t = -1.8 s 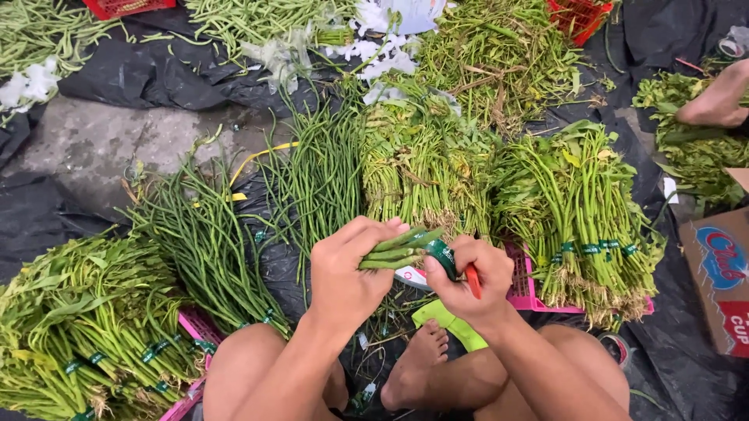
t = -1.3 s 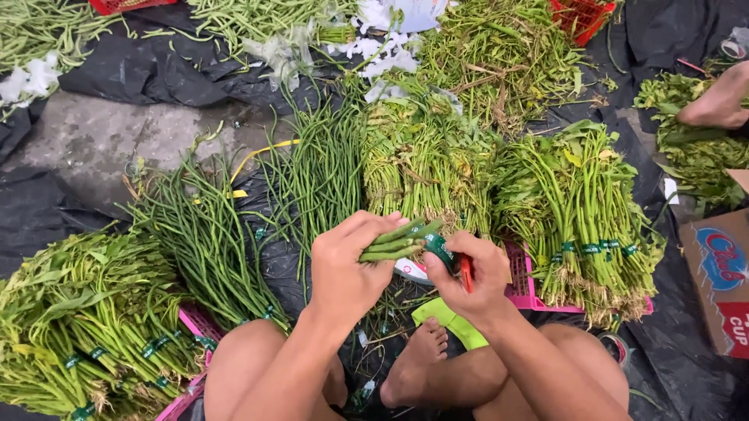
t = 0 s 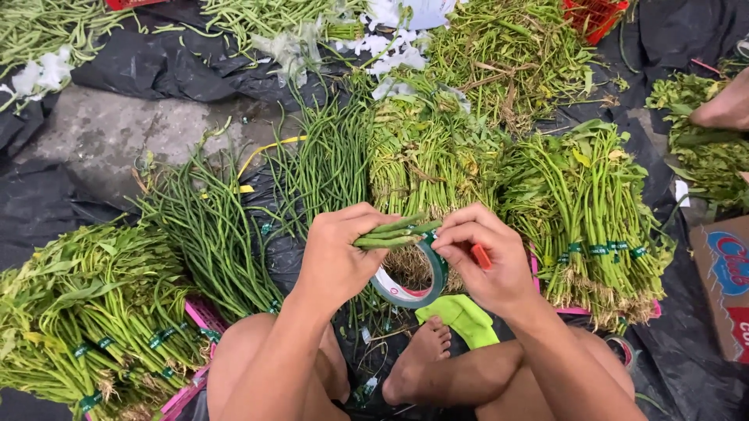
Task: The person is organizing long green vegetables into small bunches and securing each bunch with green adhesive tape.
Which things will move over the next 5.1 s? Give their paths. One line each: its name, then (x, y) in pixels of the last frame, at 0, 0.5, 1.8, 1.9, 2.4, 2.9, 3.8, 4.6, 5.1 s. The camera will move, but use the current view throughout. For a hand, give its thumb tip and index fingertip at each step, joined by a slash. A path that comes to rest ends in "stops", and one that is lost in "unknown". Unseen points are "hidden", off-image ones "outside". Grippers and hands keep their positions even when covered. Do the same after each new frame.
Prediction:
bunch of long green beans: (384, 235) (385, 229) (404, 251) (400, 247) (390, 239) (398, 242) (411, 223) (405, 228) (401, 227)
roll of green tape: (410, 271) (409, 272) (426, 225) (426, 225) (426, 219) (422, 221) (418, 211) stops
red box cutter: (481, 256) (477, 261) (495, 227) (498, 225) (502, 221) (492, 225) (516, 243) (528, 216) (525, 216)
left hand: (393, 230)/(403, 226) (395, 231)/(404, 224) (425, 261)/(427, 246) (418, 255)/(425, 244) (407, 245)/(417, 240) (403, 247)/(415, 238) (406, 236)/(410, 223) (399, 245)/(404, 236) (396, 242)/(397, 239)
right hand: (438, 245)/(434, 246) (444, 234)/(439, 238) (469, 211)/(465, 216) (469, 212)/(465, 215) (472, 205)/(463, 203) (461, 211)/(458, 213) (486, 216)/(480, 217) (500, 194)/(493, 200) (495, 195)/(489, 201)

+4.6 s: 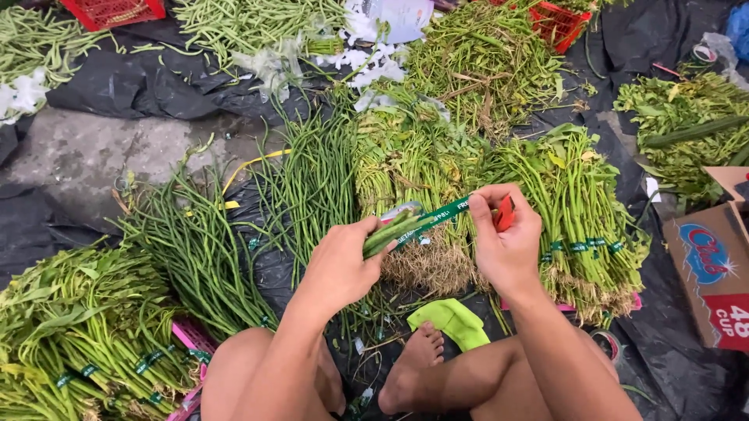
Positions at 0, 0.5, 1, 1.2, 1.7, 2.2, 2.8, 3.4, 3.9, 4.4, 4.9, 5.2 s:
bunch of long green beans: (386, 234) (382, 234) (378, 231) (377, 230) (377, 228) (378, 229) (377, 229) (382, 229) (388, 241) (375, 254) (374, 254) (380, 256)
roll of green tape: (400, 220) (395, 218) (387, 218) (386, 217) (384, 216) (384, 208) (380, 208) (413, 253) (390, 266) (390, 288) (401, 274) (403, 268)
red box cutter: (503, 215) (500, 216) (501, 216) (502, 218) (505, 222) (504, 223) (500, 225) (449, 244) (417, 273) (419, 275) (419, 263) (422, 255)
left hand: (381, 251)/(386, 242) (378, 248)/(379, 246) (374, 246)/(377, 243) (374, 245)/(376, 242) (373, 247)/(376, 240) (370, 248)/(374, 236) (367, 245)/(374, 236) (372, 248)/(375, 236) (368, 256)/(372, 240) (370, 260)/(379, 254) (374, 257)/(383, 258) (375, 262)/(385, 260)
right hand: (475, 196)/(469, 201) (471, 197)/(465, 203) (470, 199)/(465, 204) (471, 199)/(464, 204) (476, 200)/(470, 205) (471, 202)/(468, 206) (468, 206)/(463, 209) (423, 237)/(413, 234) (407, 260)/(390, 262) (403, 258)/(392, 260) (410, 251)/(396, 244) (414, 263)/(401, 237)

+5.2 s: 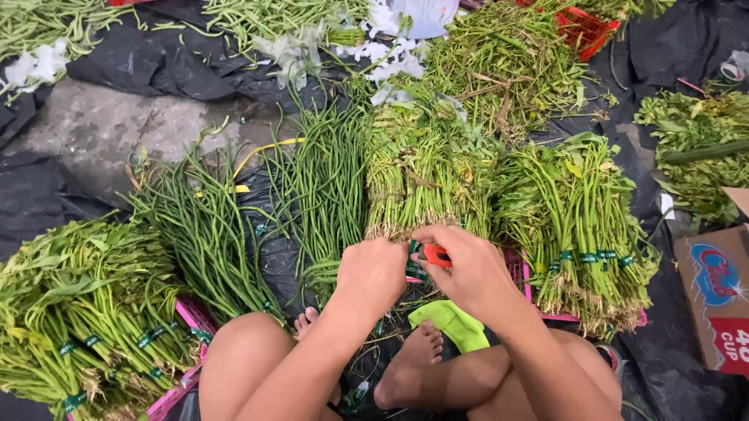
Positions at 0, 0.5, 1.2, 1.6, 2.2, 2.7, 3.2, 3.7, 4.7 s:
bunch of long green beans: (392, 253) (401, 252) (401, 252) (401, 258) (402, 245) (396, 231) (401, 236) (427, 279) (418, 271)
roll of green tape: (415, 267) (410, 289) (402, 285) (402, 287) (406, 276) (401, 260) (407, 279) (419, 242) (431, 226)
red box cutter: (437, 255) (443, 255) (438, 263) (435, 262) (447, 250) (441, 248) (446, 279) (450, 256) (477, 236)
left hand: (387, 258)/(397, 258) (389, 266)/(392, 258) (383, 264)/(389, 236) (376, 272)/(395, 231) (401, 245)/(404, 243) (396, 234)/(396, 230) (400, 242)/(408, 238) (419, 290)/(424, 280) (408, 281)/(402, 272)
right hand: (428, 262)/(417, 236) (419, 258)/(425, 254) (417, 263)/(410, 250) (419, 274)/(414, 257) (416, 259)/(431, 233) (403, 261)/(423, 222) (434, 231)/(410, 228) (427, 237)/(416, 222) (451, 228)/(452, 177)

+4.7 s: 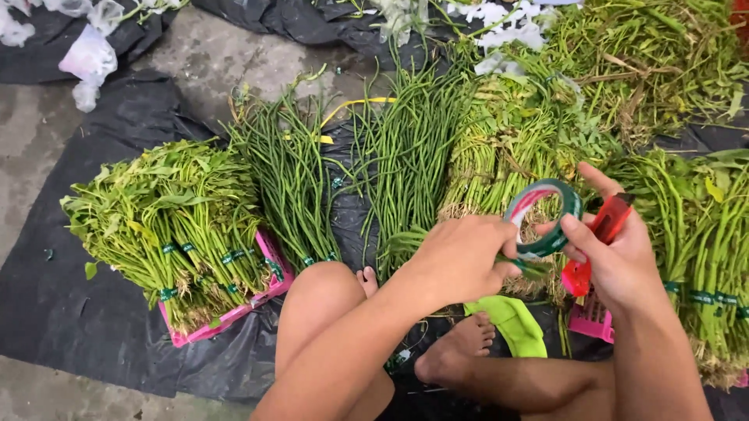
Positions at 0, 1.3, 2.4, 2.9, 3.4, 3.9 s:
bunch of long green beans: (518, 264) (461, 181) (451, 182) (453, 183) (460, 185) (468, 192)
roll of green tape: (541, 219) (509, 224) (488, 232) (465, 233) (466, 222) (471, 230)
red box cutter: (597, 243) (563, 262) (538, 265) (503, 261) (515, 277) (506, 272)
left hand: (504, 271)/(499, 260) (456, 193)/(467, 172) (457, 187)/(461, 179) (462, 182)/(468, 169) (461, 187)/(474, 170) (469, 194)/(481, 177)
right hand: (567, 226)/(583, 168) (525, 273)/(508, 254) (499, 273)/(501, 275) (473, 262)/(477, 262) (509, 246)/(497, 241) (503, 242)/(485, 237)

